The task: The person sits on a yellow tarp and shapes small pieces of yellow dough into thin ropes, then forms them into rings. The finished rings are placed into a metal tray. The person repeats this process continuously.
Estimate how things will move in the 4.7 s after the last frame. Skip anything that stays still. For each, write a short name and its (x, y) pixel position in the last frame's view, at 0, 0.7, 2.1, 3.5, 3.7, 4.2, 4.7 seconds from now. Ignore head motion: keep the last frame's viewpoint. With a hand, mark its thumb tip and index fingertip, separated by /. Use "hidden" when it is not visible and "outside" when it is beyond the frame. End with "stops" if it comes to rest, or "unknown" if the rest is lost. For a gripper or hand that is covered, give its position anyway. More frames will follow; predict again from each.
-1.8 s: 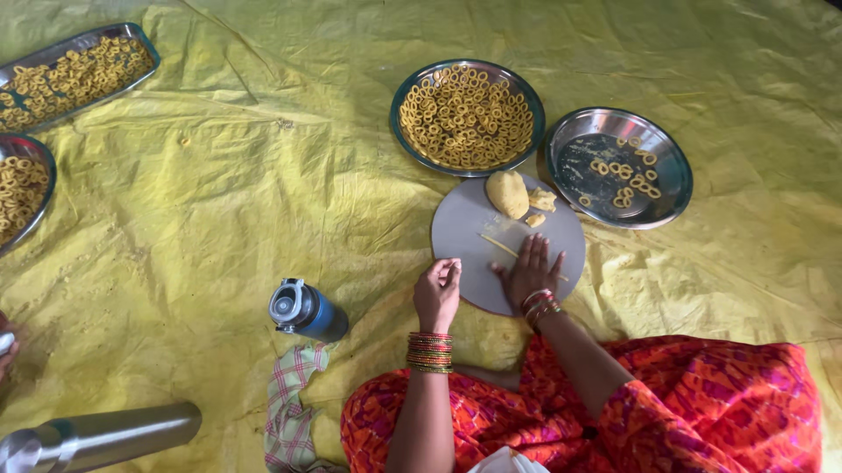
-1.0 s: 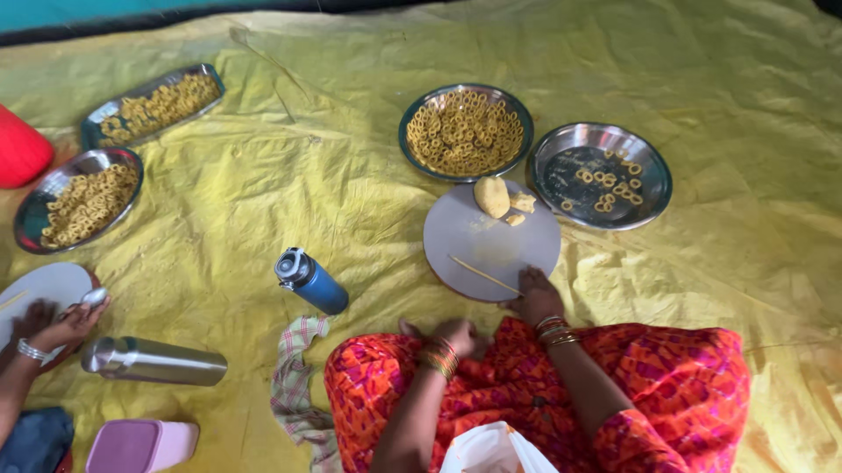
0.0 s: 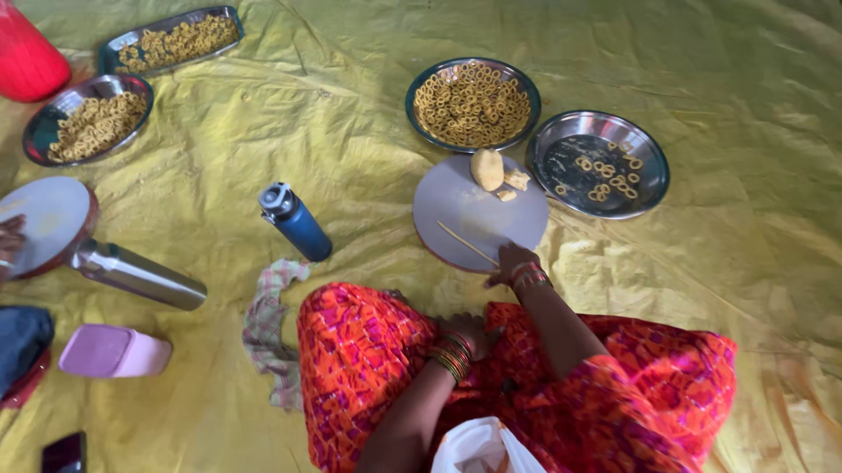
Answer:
thin yellow dough rope: (471, 246) (482, 233) (474, 241) (478, 227) (478, 232) (477, 224) (481, 224)
left hand: (501, 330)/(476, 325) (505, 318)/(477, 318) (406, 168)/(417, 152) (433, 214)/(432, 219) (436, 240)/(434, 229) (426, 233)/(430, 235) (419, 242)/(439, 229)
right hand: (489, 288)/(502, 254) (525, 233)/(525, 233) (418, 257)/(442, 221) (444, 234)/(464, 202) (446, 247)/(458, 212) (440, 241)/(466, 205) (441, 237)/(470, 204)

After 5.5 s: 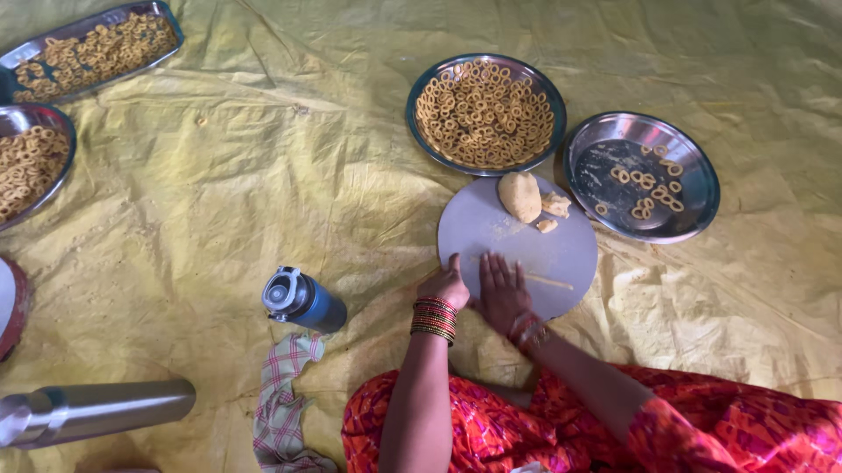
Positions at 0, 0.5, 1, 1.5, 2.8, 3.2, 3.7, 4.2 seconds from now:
thin yellow dough rope: (525, 276) (519, 291) (515, 294) (514, 293) (521, 273) (516, 292) stops
left hand: (463, 292)/(452, 256) (446, 267)/(439, 232) (445, 263)/(446, 242) (449, 268)/(451, 249) (450, 281)/(454, 264) (450, 282)/(453, 264) (459, 291)/(462, 271) (472, 294)/(473, 273)
right hand: (468, 302)/(487, 257) (456, 328)/(475, 277) (452, 324)/(467, 276) (455, 329)/(473, 278) (477, 295)/(503, 252) (472, 331)/(494, 282) (491, 338)/(510, 288) (499, 346)/(509, 295)

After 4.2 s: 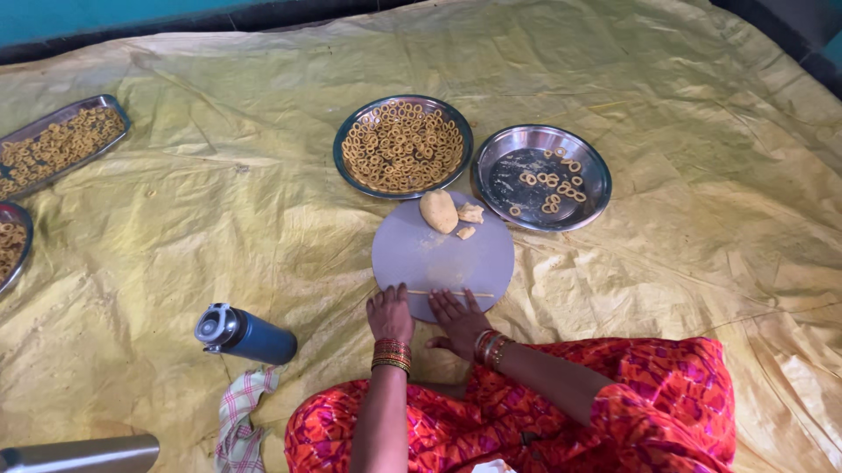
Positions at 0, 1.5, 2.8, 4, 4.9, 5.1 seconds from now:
right hand: (428, 343)/(433, 296) (460, 302)/(466, 283) (434, 329)/(445, 282) (431, 330)/(444, 284) (429, 338)/(437, 289) (428, 338)/(434, 289)

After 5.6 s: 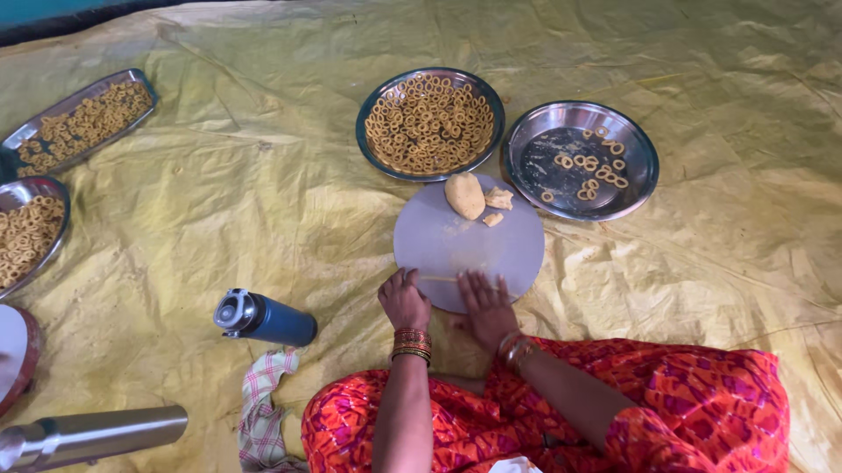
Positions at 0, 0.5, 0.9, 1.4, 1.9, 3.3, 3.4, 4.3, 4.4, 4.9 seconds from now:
right hand: (450, 325)/(463, 277) (462, 307)/(484, 265) (460, 309)/(485, 267) (462, 308)/(490, 268) (461, 314)/(488, 273) (466, 326)/(492, 281) (471, 311)/(500, 270) (474, 321)/(500, 277) (473, 322)/(501, 278) (484, 297)/(503, 264)

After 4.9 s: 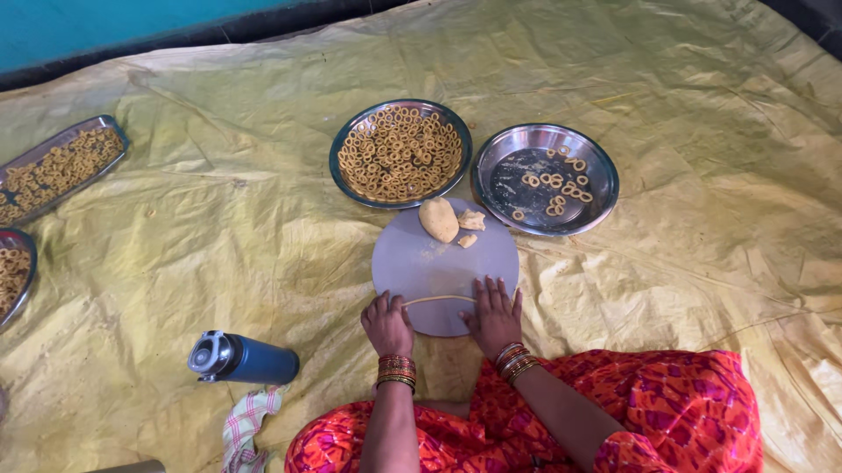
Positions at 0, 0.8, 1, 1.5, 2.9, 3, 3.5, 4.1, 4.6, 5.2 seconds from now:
thin yellow dough rope: (446, 297) (465, 303) (464, 321) (464, 321) (436, 299) (436, 298) (436, 299) (435, 298) (442, 299) (449, 306)
left hand: (404, 309)/(400, 299) (421, 303)/(412, 285) (587, 349)/(577, 308) outside (390, 307)/(391, 297) (389, 308)/(390, 295) (391, 311)/(388, 294) (396, 316)/(386, 298) (477, 358)/(475, 350) (500, 396)/(483, 396)
right hand: (461, 314)/(478, 280) (585, 301)/(591, 277) (799, 383)/(811, 346) (608, 308)/(612, 285) (483, 304)/(483, 278) (455, 315)/(465, 284) (438, 331)/(458, 290) (440, 329)/(457, 288) (462, 319)/(466, 299) (547, 290)/(544, 285)

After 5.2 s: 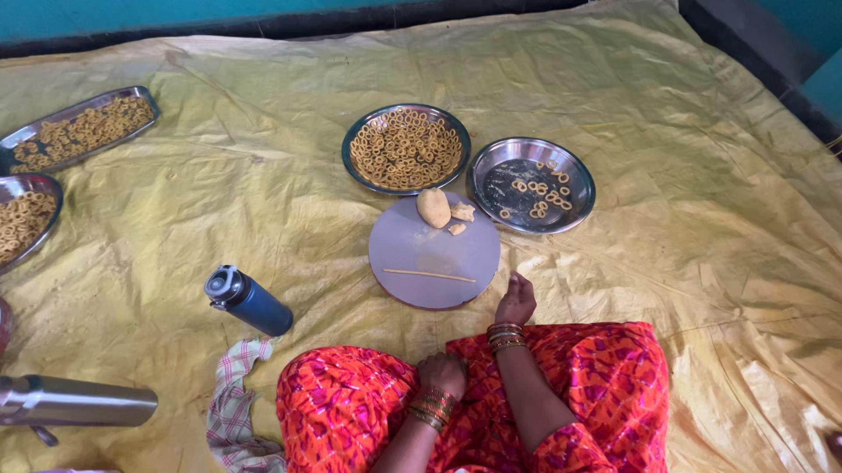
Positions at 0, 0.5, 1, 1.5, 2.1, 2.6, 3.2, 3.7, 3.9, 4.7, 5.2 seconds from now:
thin yellow dough rope: (430, 275) (430, 275) (430, 275) (429, 273) (424, 266) (420, 270) (418, 264) (417, 267) (417, 262) (416, 270) (419, 273)
left hand: (465, 363)/(450, 364) (482, 400)/(477, 365) (488, 383)/(472, 353) (425, 306)/(415, 296) (380, 285)/(378, 274) (381, 276)/(376, 260) (377, 273)/(375, 258) (379, 276)/(376, 260) (379, 279)/(374, 262) stops
right hand: (515, 272)/(514, 269) (509, 275)/(503, 274) (491, 279)/(486, 278) (449, 294)/(469, 266) (406, 292)/(428, 260) (401, 304)/(422, 269) (401, 297)/(420, 264) (399, 297)/(419, 262) (402, 293)/(422, 261) (396, 303)/(411, 267) (397, 307)/(411, 268)

